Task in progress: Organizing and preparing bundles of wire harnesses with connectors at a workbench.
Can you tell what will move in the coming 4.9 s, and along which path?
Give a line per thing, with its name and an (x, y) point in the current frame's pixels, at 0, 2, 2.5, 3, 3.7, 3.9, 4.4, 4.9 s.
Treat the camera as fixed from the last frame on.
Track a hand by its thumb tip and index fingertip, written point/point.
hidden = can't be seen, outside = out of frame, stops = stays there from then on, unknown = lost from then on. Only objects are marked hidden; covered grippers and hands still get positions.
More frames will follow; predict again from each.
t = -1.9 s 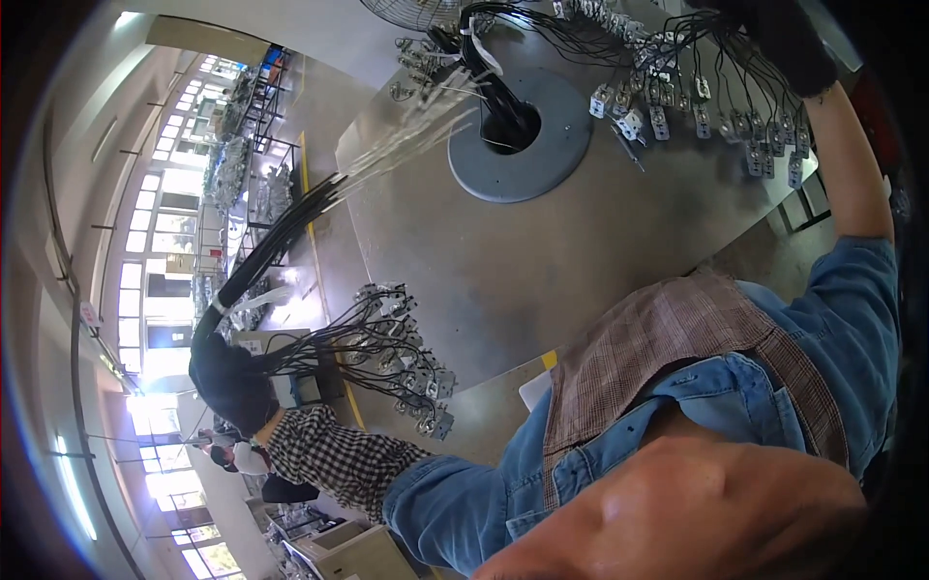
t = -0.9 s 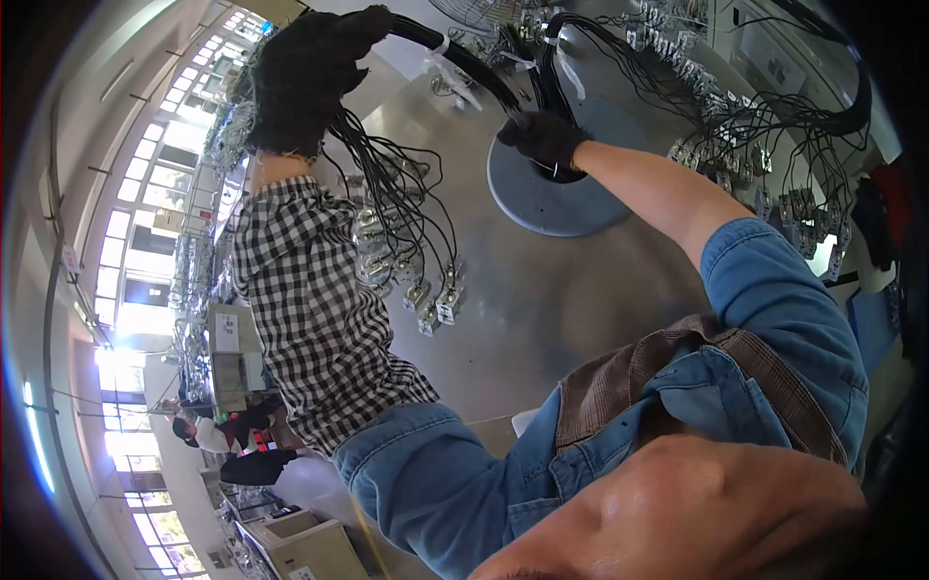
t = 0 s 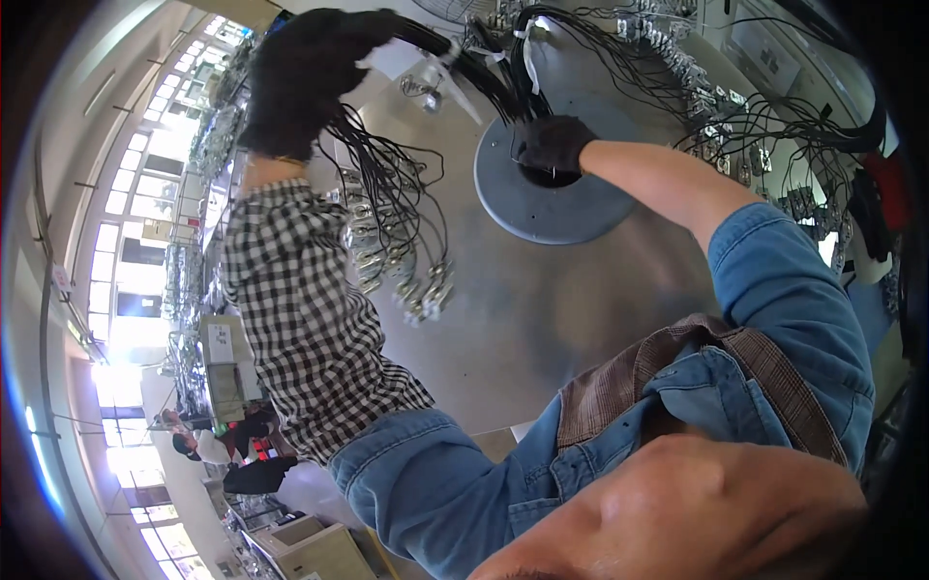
black wire harness bundle with metal connectors: (327, 87) (382, 84) stops
black wire harness bundle with metal connectors: (853, 138) outside (188, 270) (257, 225) (400, 169) (386, 171) (446, 178) (446, 178)
black wire harness bundle with metal connectors: (602, 41) (602, 41) (602, 41) (602, 41) (555, 31) (542, 27) (565, 39) (585, 30)
right hand: (523, 155)/(534, 147) outside (528, 166)/(536, 164) (477, 162)/(461, 163) (648, 62)/(642, 35) (678, 107)/(666, 79) (716, 140)/(702, 122) (746, 176)/(726, 146)

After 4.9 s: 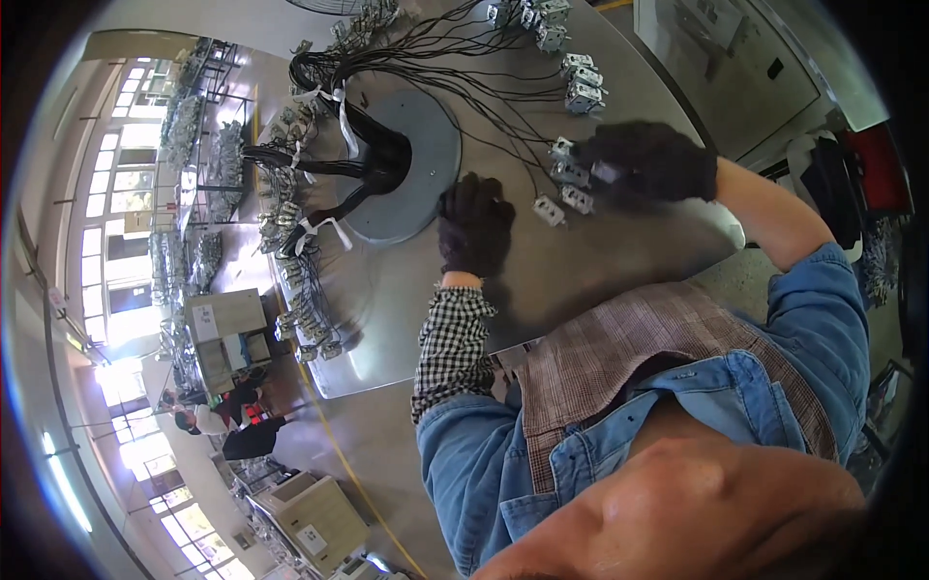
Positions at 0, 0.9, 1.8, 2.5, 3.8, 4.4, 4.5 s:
black wire harness bundle with metal connectors: (399, 61) (415, 43) (394, 92) (438, 91) (413, 102) stops
left hand: (498, 200)/(485, 181) (556, 224)/(526, 183) (557, 226)/(524, 209) (569, 232)/(536, 194) (589, 203)/(561, 180) (602, 199)/(560, 178) (599, 199)/(561, 179)
right hand: (614, 173)/(578, 147) (583, 188)/(558, 146) (554, 237)/(532, 204) (431, 121)/(403, 63) (621, 189)/(582, 175) (574, 178)/(583, 177) (589, 186)/(575, 171)

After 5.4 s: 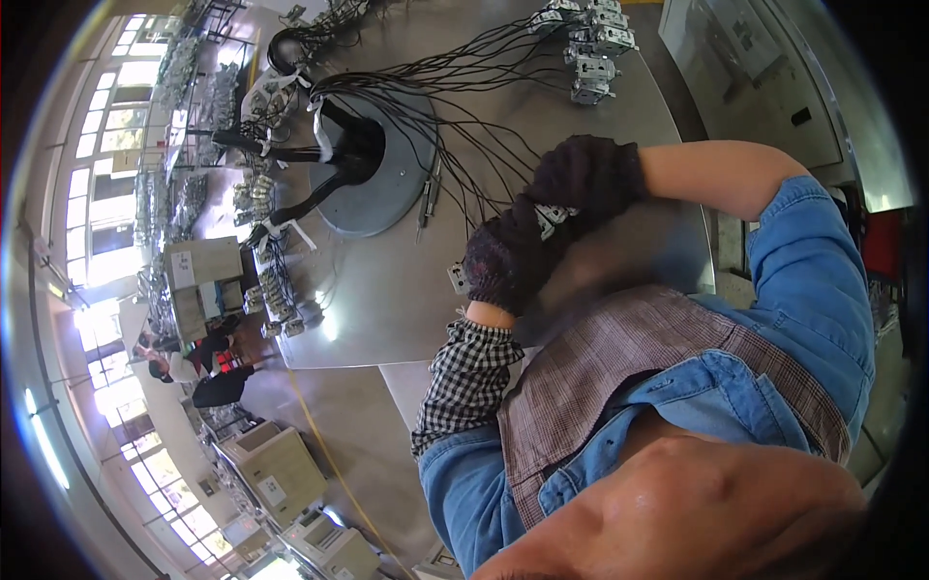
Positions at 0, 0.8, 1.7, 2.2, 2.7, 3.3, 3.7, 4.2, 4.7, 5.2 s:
black wire harness bundle with metal connectors: (392, 93) (393, 92) (394, 105) (396, 118) (408, 124) (411, 138) (404, 151) (397, 136) (386, 141) (402, 147)
left hand: (562, 230)/(528, 204) (559, 242)/(524, 217) (572, 241)/(541, 218) (559, 268)/(535, 233) (594, 237)/(559, 201) (587, 239)/(538, 207) (571, 248)/(537, 217) (639, 221)/(590, 182) (628, 229)/(593, 204) (625, 238)/(589, 213)
right hand: (562, 202)/(562, 199) (557, 250)/(523, 202) (617, 108)/(593, 51) (599, 63)/(580, 34) (596, 201)/(570, 180) (582, 235)/(553, 197) (576, 220)/(559, 205) (604, 107)/(575, 110) (611, 203)/(585, 175) (596, 195)/(580, 178)

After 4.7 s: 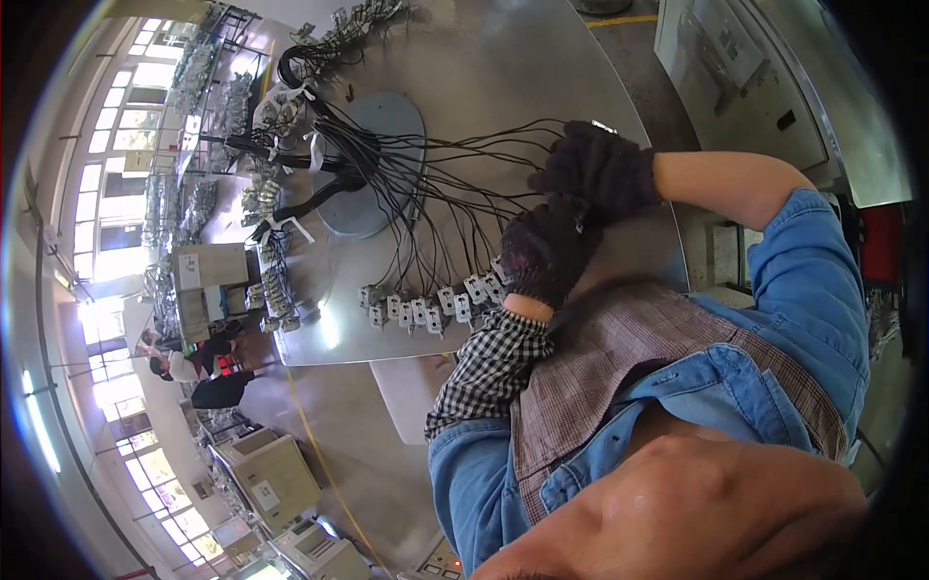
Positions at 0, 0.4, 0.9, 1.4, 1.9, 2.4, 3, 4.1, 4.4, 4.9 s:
black wire harness bundle with metal connectors: (263, 232) (263, 232) (263, 232) (263, 232) (263, 232) (263, 232) (263, 232) (288, 215) (319, 226) (321, 239)
black wire harness bundle with metal connectors: (374, 152) (385, 159) (383, 161) (381, 152) (389, 143) (388, 152) (398, 143) (414, 125) (440, 159) (440, 159)
left hand: (595, 233)/(561, 209) (593, 242)/(558, 218) (590, 229)/(555, 213) (595, 225)/(563, 182) (602, 230)/(573, 185) (611, 235)/(576, 193) (604, 225)/(567, 197) (310, 202)/(306, 193) (302, 155)/(304, 145) (340, 289)/(306, 243)
right hand: (579, 209)/(556, 184) (565, 201)/(549, 186) (568, 205)/(567, 187) (605, 226)/(573, 180) (620, 212)/(580, 177) (621, 200)/(590, 167) (628, 217)/(569, 181) (349, 99)/(336, 58) (351, 310)/(322, 277) (453, 357)/(430, 321)

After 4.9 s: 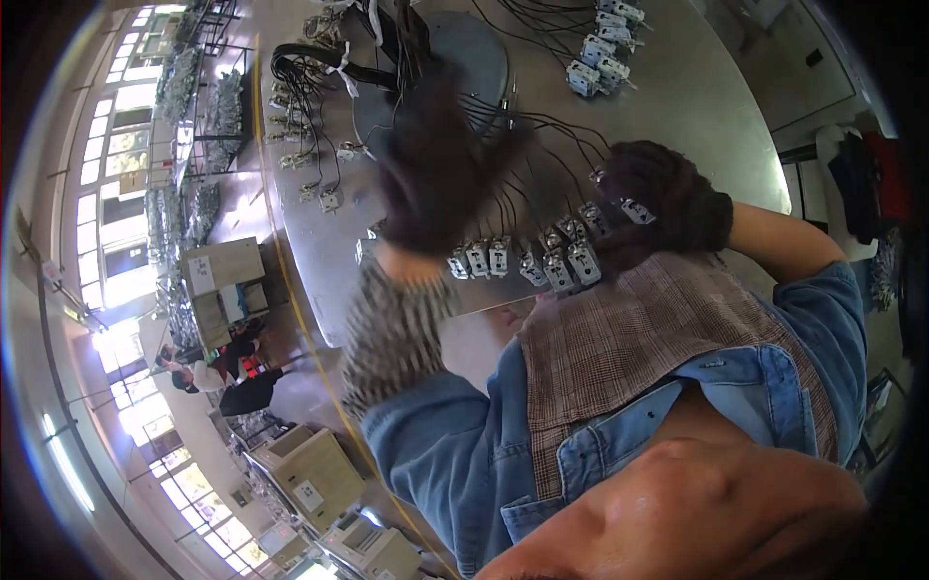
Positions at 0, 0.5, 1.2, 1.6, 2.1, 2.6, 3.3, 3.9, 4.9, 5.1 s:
black wire harness bundle with metal connectors: (450, 94) (442, 117) (450, 116) (434, 115) (438, 101) (445, 103) (467, 106) (481, 112) (474, 111) (471, 111)
left hand: (509, 127)/(449, 80) (564, 296)/(528, 236) (541, 276)/(514, 238) (574, 252)/(541, 212) (559, 285)/(529, 236) (573, 275)/(530, 212) (469, 266)/(429, 229) (396, 231)/(388, 207) (450, 280)/(421, 229) (463, 270)/(442, 231)
right hand: (624, 225)/(607, 173) (611, 209)/(594, 182) (606, 246)/(589, 202) (571, 265)/(559, 222) (596, 227)/(582, 197) (577, 244)/(562, 212) (588, 242)/(579, 200) (537, 248)/(535, 228) (539, 246)/(522, 212) (496, 265)/(472, 232)

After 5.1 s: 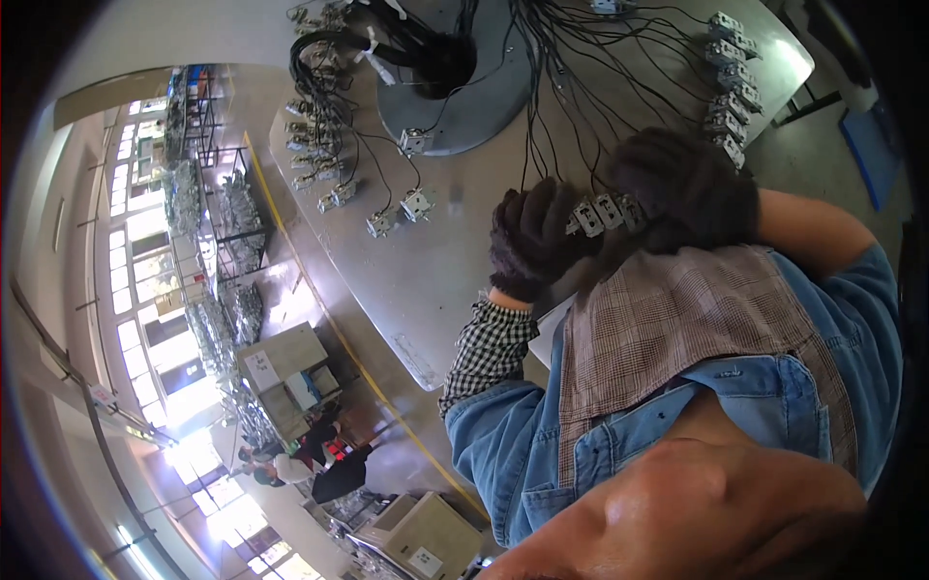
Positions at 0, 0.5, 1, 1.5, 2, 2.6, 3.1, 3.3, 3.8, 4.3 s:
black wire harness bundle with metal connectors: (559, 36) (546, 19) outside (522, 1) (511, 25) (510, 26) (529, 35) (524, 35) (521, 45) (522, 29)
left hand: (602, 239)/(569, 190) (599, 225)/(575, 178) (598, 218)/(578, 164) (717, 169)/(679, 120) (690, 173)/(658, 135) (728, 156)/(678, 113) (750, 127)/(704, 94) (747, 129)/(701, 99) (732, 127)/(699, 108) (542, 158)/(502, 159)
right hand: (652, 211)/(619, 170) (624, 195)/(606, 170) (632, 214)/(598, 148) (721, 156)/(690, 120) (695, 149)/(676, 125) (722, 123)/(681, 88) (735, 89)/(710, 76) (733, 83)/(711, 69) (739, 106)/(718, 90) (470, 14)/outside

